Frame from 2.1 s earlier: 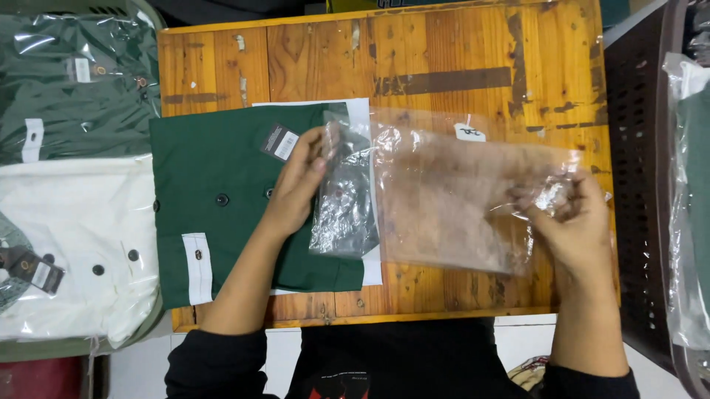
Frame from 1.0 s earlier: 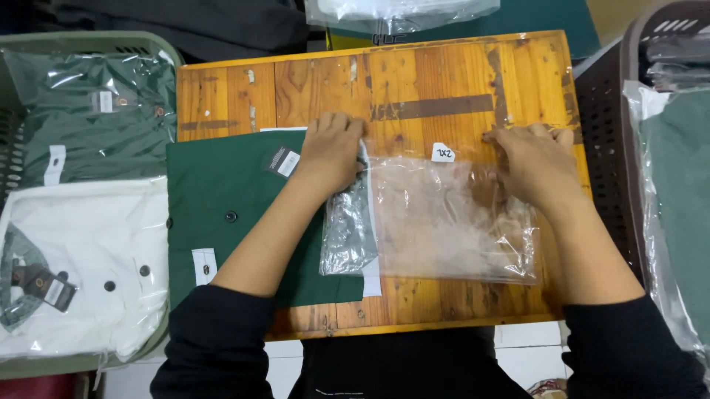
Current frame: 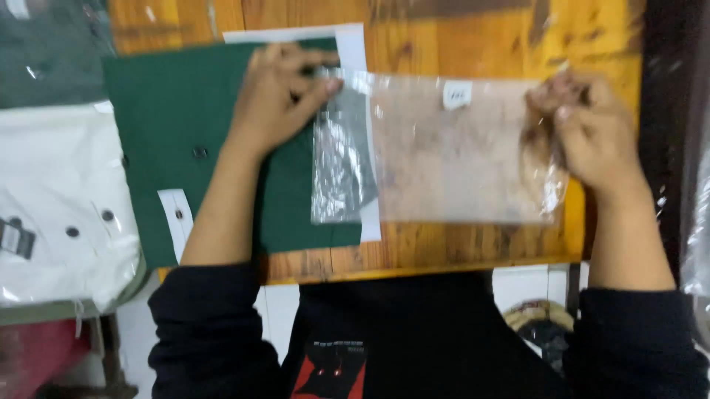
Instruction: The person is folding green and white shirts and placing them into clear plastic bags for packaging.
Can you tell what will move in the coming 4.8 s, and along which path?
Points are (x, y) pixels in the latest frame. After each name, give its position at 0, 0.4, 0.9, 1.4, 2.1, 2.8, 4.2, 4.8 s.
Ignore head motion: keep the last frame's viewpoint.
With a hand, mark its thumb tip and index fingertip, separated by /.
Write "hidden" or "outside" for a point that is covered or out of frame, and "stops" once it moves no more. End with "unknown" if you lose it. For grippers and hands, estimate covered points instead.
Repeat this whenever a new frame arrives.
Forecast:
clear plastic bag with size sticker: (437, 150) (432, 158) (430, 163) (366, 191) (206, 266) (38, 298) outside hidden
left hand: (338, 92)/(318, 113) (336, 100)/(331, 85) (325, 106)/(332, 74) (222, 179)/(224, 159) (103, 339)/(93, 334) (13, 370)/(14, 343) (47, 357)/outside (93, 308)/(108, 281)
right hand: (556, 112)/(546, 105) (540, 124)/(528, 105) (557, 121)/(541, 101) (523, 97)/(532, 56) (293, 267)/(235, 220) (89, 298)/(87, 281) (60, 338)/(67, 323) (164, 332)/(148, 326)

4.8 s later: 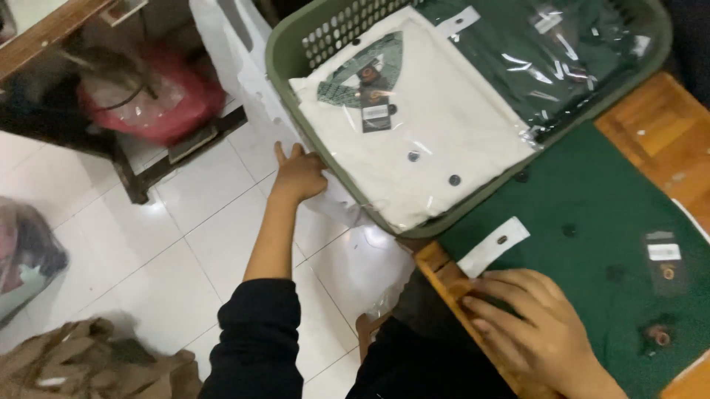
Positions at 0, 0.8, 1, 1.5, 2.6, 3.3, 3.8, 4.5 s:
left hand: (313, 178)/(328, 170) (363, 176)/(365, 156) (585, 196)/(602, 183) outside outside outside outside outside
right hand: (477, 319)/(467, 300) outside outside outside outside outside outside outside

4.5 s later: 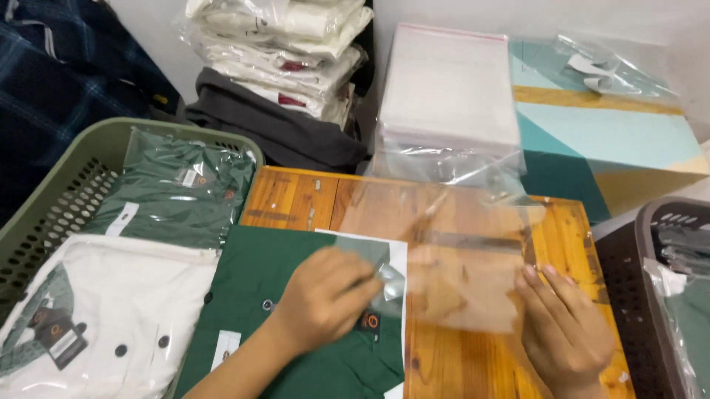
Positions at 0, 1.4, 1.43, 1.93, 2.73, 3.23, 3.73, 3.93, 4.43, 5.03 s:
folded green shirt on white backing sheet: (283, 321) (283, 321) (283, 321) (283, 321) (283, 321) (283, 321) (300, 323) (414, 332) (534, 325) (534, 325)
plain clear plastic bag: (444, 244) (349, 343) (350, 343) (267, 316) (370, 346) (303, 360) (284, 361) (299, 361) (304, 359) (322, 339)
left hand: (366, 285)/(377, 281) (247, 348)/(223, 319) (245, 348)/(225, 323) outside outside/(283, 344) outside/(186, 384) outside/(160, 395) outside/(189, 378) (224, 332)/(243, 321) (203, 321)/(163, 271)
right hand: (531, 305)/(514, 282) (420, 257)/(421, 238) (421, 254)/(421, 239) (417, 225)/(430, 208) (485, 356)/(473, 360) (412, 325)/(421, 323) (386, 330)/(402, 314) (487, 313)/(499, 285) (450, 291)/(437, 278) (430, 288)/(434, 284)

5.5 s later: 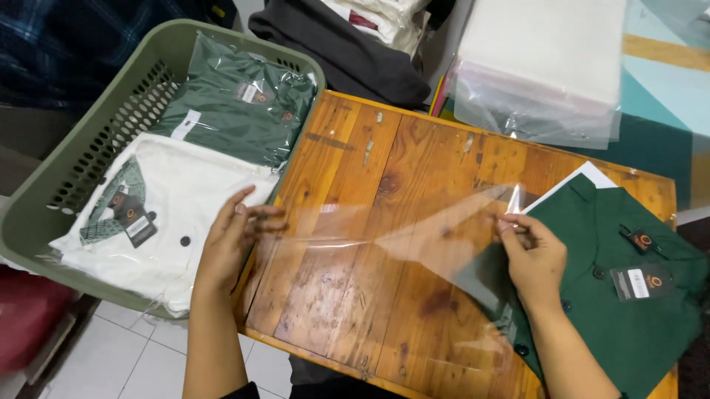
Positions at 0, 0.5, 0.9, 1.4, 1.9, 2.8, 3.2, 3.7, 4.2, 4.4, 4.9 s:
folded green shirt on white backing sheet: (593, 288) (593, 288) (579, 294) (542, 323) (539, 328) (484, 329) (501, 308) (488, 300) (482, 298) (481, 295) (473, 301)
plain clear plastic bag: (388, 266) (397, 261) (367, 184) (373, 178) (369, 176) (389, 172) (392, 177) (382, 187) stops
left hand: (246, 207)/(259, 191) (330, 279)/(332, 227) (403, 260)/(403, 224) (427, 256)/(414, 218) (421, 243)/(436, 218) (425, 258)/(445, 227) (422, 285)/(442, 231) (400, 235)/(428, 215) (407, 243)/(429, 225) (409, 251)/(429, 230) (414, 263)/(429, 222)
right hand: (502, 225)/(504, 218) (509, 230)/(508, 218) (523, 242)/(561, 216) (493, 376)/(469, 331) (578, 236)/(590, 238) (489, 223)/(507, 206) (512, 215)/(541, 195) (403, 330)/(409, 296) (432, 321)/(422, 301) (421, 318)/(406, 297) (400, 307)/(397, 287)

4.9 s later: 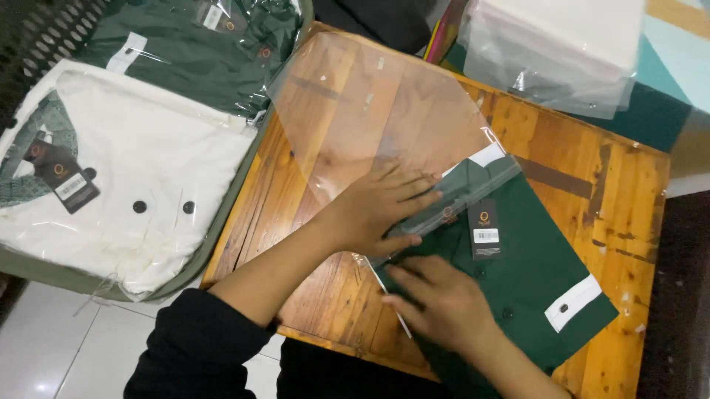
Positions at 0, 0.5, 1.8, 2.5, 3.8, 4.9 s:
plain clear plastic bag: (390, 142) (410, 141) (437, 133) (423, 133) (414, 130) (405, 138)
left hand: (419, 236)/(439, 192) (359, 255)/(347, 282) (351, 247)/(351, 265) (353, 244)/(352, 265) (350, 248)/(353, 251) (359, 254)/(362, 267)
right hand: (401, 282)/(398, 260) (518, 159)/(523, 168) (520, 185)/(533, 203) (451, 259)/(455, 239) (369, 265)/(378, 252) (425, 244)/(430, 237)

